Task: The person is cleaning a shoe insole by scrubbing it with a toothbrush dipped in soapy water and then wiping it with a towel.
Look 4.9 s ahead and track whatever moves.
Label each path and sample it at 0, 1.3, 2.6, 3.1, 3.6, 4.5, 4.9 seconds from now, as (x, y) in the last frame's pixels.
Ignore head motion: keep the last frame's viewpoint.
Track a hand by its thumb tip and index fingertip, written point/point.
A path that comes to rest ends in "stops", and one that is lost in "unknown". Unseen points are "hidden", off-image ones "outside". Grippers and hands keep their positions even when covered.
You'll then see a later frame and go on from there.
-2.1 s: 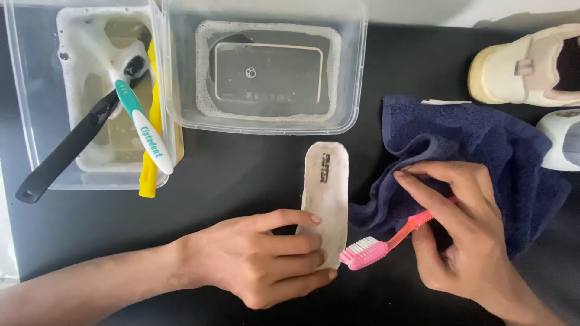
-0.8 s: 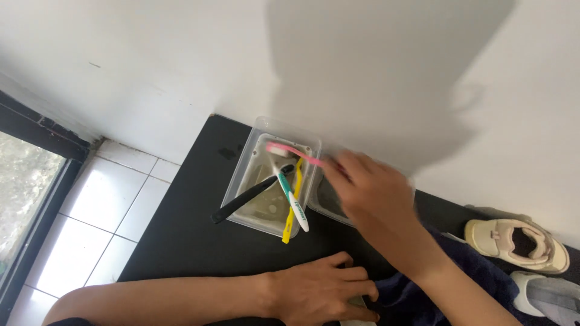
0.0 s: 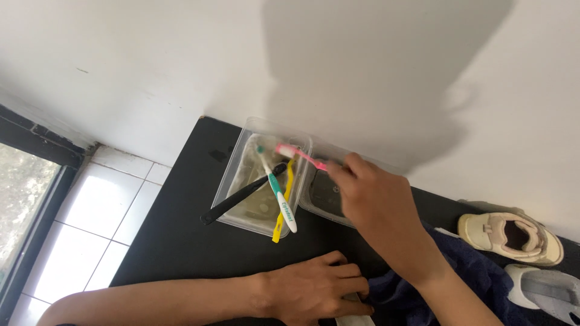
white shoe insole: (353, 317) outside outside (390, 307) (388, 310) (390, 315) (389, 318)
pink toothbrush: (319, 165) (407, 226) (393, 313) (396, 321) (389, 323) (402, 319) outside
left hand: (338, 320)/(371, 310) outside/(389, 295) (353, 319)/(372, 286) (363, 314)/(370, 281) outside/(374, 298) outside/(377, 298) outside/(377, 299)
right hand: (354, 181)/(331, 168) (433, 245)/(422, 232) outside/(403, 308) outside/(404, 317) (397, 325)/(394, 321) (406, 324)/(400, 318) outside/(392, 325)

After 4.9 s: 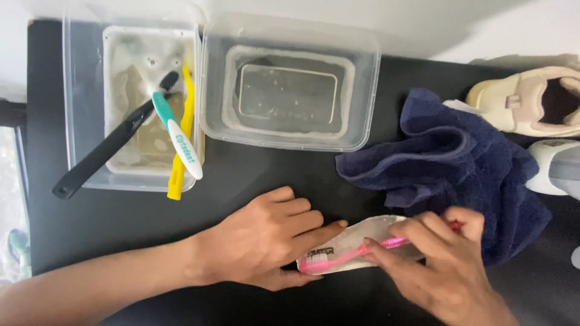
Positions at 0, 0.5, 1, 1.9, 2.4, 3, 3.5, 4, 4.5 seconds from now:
white shoe insole: (360, 245) (359, 258) (357, 256) (362, 261) (361, 259) (363, 260) (368, 230) (361, 232) (361, 229)
pink toothbrush: (368, 249) (367, 250) (375, 248) (387, 264) (381, 252) (383, 259) (378, 245) (402, 231) (406, 232)
left hand: (327, 272)/(345, 225) (319, 270)/(343, 231) (317, 269)/(342, 230) (320, 265)/(342, 232) (319, 265)/(341, 232) (322, 263)/(340, 232) (330, 245)/(331, 217) (321, 251)/(341, 212) (320, 245)/(338, 208)
right hand: (363, 251)/(366, 249) (370, 243)/(368, 248) (404, 242)/(376, 242) (429, 249)/(391, 254) (415, 259)/(385, 249) (416, 260)/(388, 253) (412, 252)/(384, 241) (436, 239)/(412, 228) (426, 227)/(418, 224)

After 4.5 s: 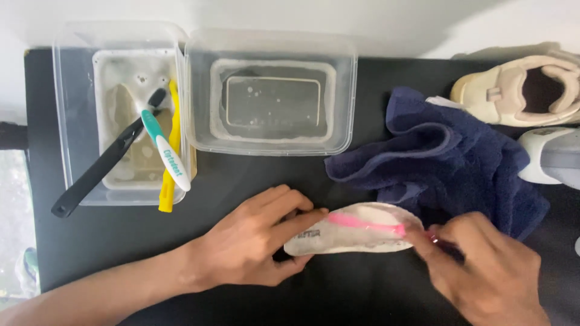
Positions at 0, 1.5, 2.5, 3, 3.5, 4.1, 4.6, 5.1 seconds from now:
white shoe insole: (353, 230) (355, 238) (354, 244) (354, 245) (359, 245) (357, 246) stops
pink toothbrush: (399, 231) (368, 249) (370, 248) (389, 235) (401, 232) (396, 239) (383, 251) (381, 250)
left hand: (314, 249)/(328, 211) (321, 248)/(336, 207) (321, 248)/(337, 210) stops
right hand: (418, 224)/(410, 222) (396, 257)/(369, 245) (403, 253)/(375, 247) (421, 236)/(393, 227) (435, 228)/(402, 230) (436, 238)/(401, 235) (415, 257)/(386, 251) (414, 260)/(383, 249)

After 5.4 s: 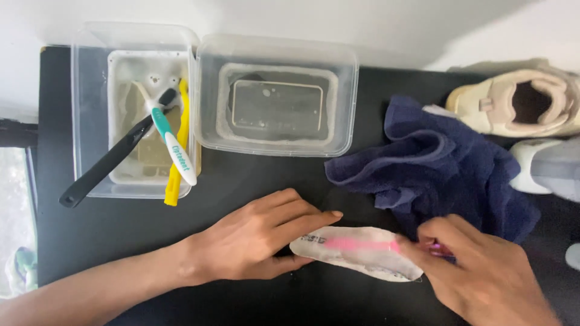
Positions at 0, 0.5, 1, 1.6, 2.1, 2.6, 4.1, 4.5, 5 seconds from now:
pink toothbrush: (392, 246) (387, 250) (383, 253) (360, 250) (369, 247) (390, 247) (384, 248) (395, 245) (381, 245)
right hand: (419, 257)/(391, 244) (414, 266)/(387, 248) (423, 266)/(388, 251) (375, 264)/(359, 247) (410, 266)/(367, 243) (425, 253)/(393, 245) (417, 264)/(384, 243) (440, 249)/(402, 242) (427, 252)/(385, 241)

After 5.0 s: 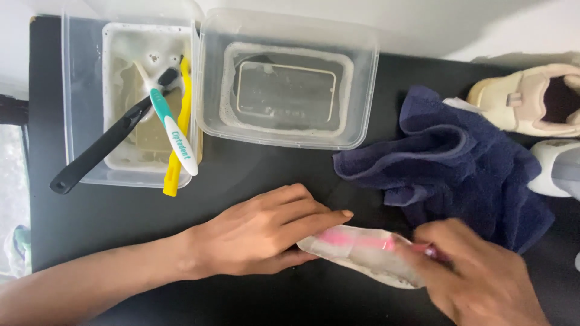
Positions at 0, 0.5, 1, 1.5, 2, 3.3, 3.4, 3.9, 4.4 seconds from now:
white shoe insole: (363, 254) (362, 252) (363, 252) (370, 252) (368, 251) (361, 243) (367, 243) (366, 253) (357, 272)
pink toothbrush: (390, 244) (389, 234) (394, 235) (411, 239) (411, 252) (376, 248) (412, 242) (416, 247) (405, 254)
left hand: (326, 252)/(347, 214) (326, 250)/(346, 214) (322, 250)/(347, 213) (325, 250)/(348, 213) (327, 248)/(348, 211) (329, 251)/(348, 210) (325, 250)/(348, 210) (328, 250)/(350, 214) (308, 245)/(350, 219)
right hand: (437, 252)/(394, 239) (427, 247)/(391, 231) (418, 244)/(393, 229) (457, 241)/(417, 234) (452, 264)/(416, 253) (410, 258)/(382, 244) (449, 253)/(419, 241) (437, 254)/(414, 248) (446, 253)/(410, 250)

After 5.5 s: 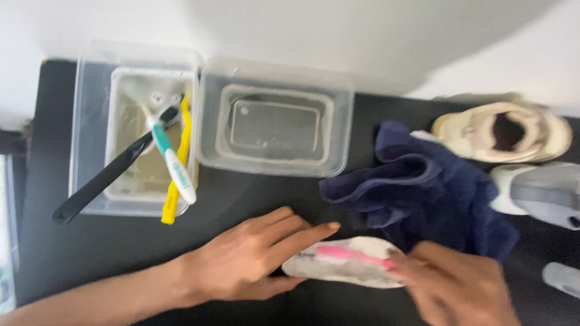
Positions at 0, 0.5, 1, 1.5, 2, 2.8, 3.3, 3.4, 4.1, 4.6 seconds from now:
white shoe insole: (345, 263) (353, 261) (352, 262) (350, 257) (337, 257) (335, 221) (331, 220) (332, 221) (334, 223) (338, 222)
pink toothbrush: (384, 263) (436, 233) (440, 232) (393, 273) (412, 266) (377, 242) (356, 256) (354, 259) (336, 279) (345, 286)
left hand: (309, 270)/(332, 224) (313, 277)/(336, 222) (314, 277)/(336, 223) (315, 269)/(333, 216) (301, 272)/(324, 230) (306, 274)/(326, 208) (303, 265)/(316, 204) stops
right hand: (405, 274)/(391, 261) (443, 244)/(445, 233) (454, 241)/(448, 227) (422, 254)/(402, 266) (436, 273)/(424, 263) (390, 251)/(384, 238) (367, 265)/(362, 248) (363, 269)/(361, 251) (354, 291)/(340, 270) (360, 297)/(340, 296)

